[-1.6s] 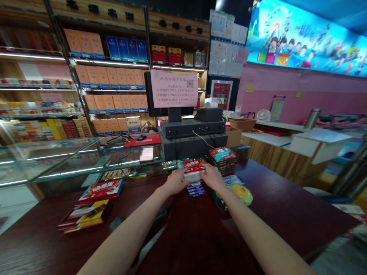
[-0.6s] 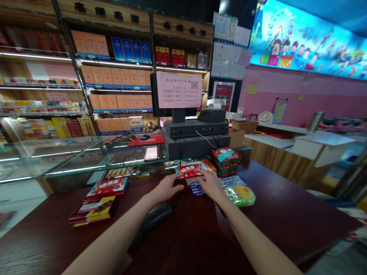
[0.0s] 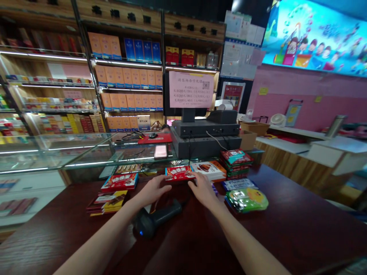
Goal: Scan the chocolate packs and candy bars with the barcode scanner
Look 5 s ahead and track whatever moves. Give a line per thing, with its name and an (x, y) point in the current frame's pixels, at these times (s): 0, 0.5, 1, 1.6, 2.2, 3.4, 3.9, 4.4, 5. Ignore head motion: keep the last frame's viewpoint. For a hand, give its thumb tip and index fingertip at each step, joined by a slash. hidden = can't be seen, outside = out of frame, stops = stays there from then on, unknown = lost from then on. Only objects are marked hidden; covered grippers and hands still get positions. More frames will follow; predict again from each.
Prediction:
red chocolate pack with blue ends: (179, 173) (165, 170) (158, 169) (158, 171) (160, 175) (159, 186) (156, 183) (142, 175) (138, 175)
left hand: (170, 186)/(171, 178) (151, 185)/(155, 178) (141, 183)/(145, 177) (140, 185)/(144, 180) (141, 186)/(145, 179) (144, 192)/(146, 174) (142, 191)/(143, 172) (132, 186)/(130, 168) (128, 185)/(126, 167)
right hand: (191, 181)/(189, 172) (180, 183)/(177, 172) (177, 183)/(177, 167) (178, 185)/(176, 171) (179, 182)/(175, 177) (177, 177)/(174, 175) (176, 180)/(175, 171) (160, 228)/(155, 194) (162, 224)/(149, 205)

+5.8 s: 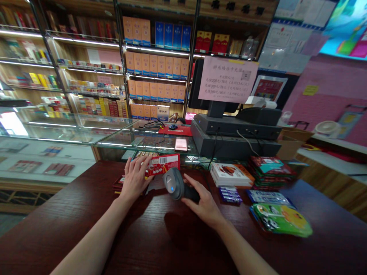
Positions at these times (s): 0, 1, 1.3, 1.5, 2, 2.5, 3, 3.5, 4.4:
red chocolate pack with blue ends: (162, 165) (162, 164) (162, 164) (162, 164) (171, 169) (176, 174) (176, 175) (179, 169) (180, 170)
black handheld barcode scanner: (180, 189) (173, 206) (172, 211) stops
left hand: (151, 172)/(152, 155) (152, 172)/(151, 155) (152, 172)/(152, 155) (152, 173)/(152, 156) (158, 176)/(160, 159) (161, 179)/(166, 163) (159, 179)/(165, 160) (163, 176)/(163, 162) (164, 174)/(163, 167)
right hand: (184, 199)/(184, 175) (180, 217)/(173, 190) (179, 219)/(170, 194) (178, 222)/(171, 195) (194, 185)/(194, 171) (192, 185)/(191, 172) (191, 186)/(189, 173) (193, 184)/(193, 171) (195, 182)/(197, 171)

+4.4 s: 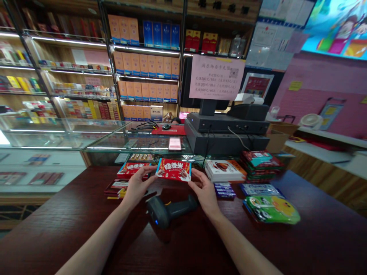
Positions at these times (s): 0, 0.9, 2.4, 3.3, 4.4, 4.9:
red chocolate pack with blue ends: (174, 170) (149, 159) (133, 168) stops
left hand: (157, 176)/(156, 169) (132, 165)/(132, 158) (119, 169)/(120, 167) (119, 170)/(120, 168) (128, 167)/(130, 164) (148, 167)/(150, 164)
right hand: (189, 181)/(191, 169) (167, 170)/(165, 156) (145, 164)/(144, 163) (146, 166)/(145, 163) (169, 169)/(168, 166) (186, 171)/(183, 167)

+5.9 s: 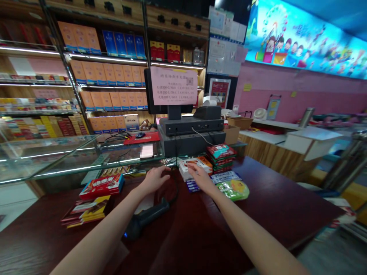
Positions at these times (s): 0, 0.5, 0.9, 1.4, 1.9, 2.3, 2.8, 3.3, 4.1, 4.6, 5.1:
white and orange chocolate box: (195, 164) (193, 165) (190, 167) (185, 170) (169, 172) (155, 174) (150, 177) (144, 183) (133, 184) (138, 184) (139, 183)
left hand: (168, 176)/(171, 171) (181, 180)/(184, 166) (178, 184)/(181, 173) (173, 183)/(172, 176) (154, 184)/(154, 175) (134, 188)/(134, 171) (126, 189)/(127, 177) (122, 189)/(126, 181) (127, 191)/(131, 180) (136, 194)/(134, 179) (127, 196)/(127, 185)
right hand: (188, 169)/(185, 164) (195, 173)/(194, 165) (191, 176)/(191, 168) (195, 176)/(198, 165) (181, 179)/(182, 168) (168, 183)/(169, 170) (163, 186)/(163, 175) (160, 189)/(158, 178) (156, 188)/(150, 176) (150, 188)/(144, 179) (152, 186)/(146, 178)

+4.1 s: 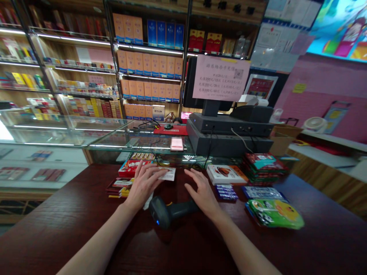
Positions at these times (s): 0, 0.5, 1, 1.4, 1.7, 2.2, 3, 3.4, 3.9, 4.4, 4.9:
black handheld barcode scanner: (172, 211) (172, 211) (172, 211) (172, 211) (172, 211) (170, 211) (183, 198) (183, 197) (171, 212) stops
white and orange chocolate box: (166, 173) (169, 175) (170, 174) (167, 171) (168, 172) (168, 171) (168, 171) (168, 171) (168, 171) (168, 171) (176, 178)
left hand: (161, 179)/(166, 170) (169, 184)/(169, 169) (160, 184)/(162, 174) (157, 178)/(158, 172) (157, 178)/(157, 172) (157, 178)/(159, 172) (156, 177)/(157, 168) (156, 178)/(157, 168) (157, 178)/(162, 169) (156, 177)/(162, 169) (158, 178)/(164, 171)
right hand: (188, 184)/(183, 171) (182, 183)/(178, 172) (185, 181)/(180, 172) (182, 194)/(176, 179) (178, 226)/(170, 193) (179, 219)/(167, 199) (192, 209)/(182, 183) (191, 210)/(182, 183) (180, 223)/(168, 199) (186, 198)/(180, 189) (198, 182)/(197, 172)

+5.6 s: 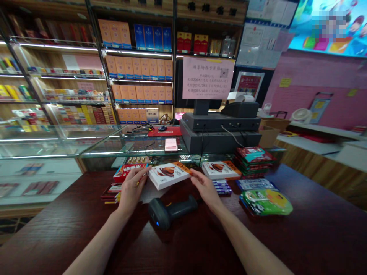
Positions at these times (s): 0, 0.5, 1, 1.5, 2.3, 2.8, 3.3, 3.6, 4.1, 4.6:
white and orange chocolate box: (169, 174) (170, 169) (170, 166) (164, 165) (134, 161) (126, 166) stops
left hand: (146, 175)/(151, 167) (153, 178)/(147, 161) (153, 179)/(149, 164) (146, 178)/(146, 164) (114, 168)/(117, 160) (109, 172)/(111, 165) (102, 173)/(108, 167) (107, 175)/(111, 168) stops
right hand: (191, 177)/(189, 169) (191, 177)/(191, 167) (190, 177)/(191, 165) (186, 178)/(185, 166) (153, 173)/(153, 165) (144, 169)/(140, 168) (140, 174)/(135, 176) (141, 172)/(137, 174) (140, 178)/(140, 173) (142, 178)/(140, 173)

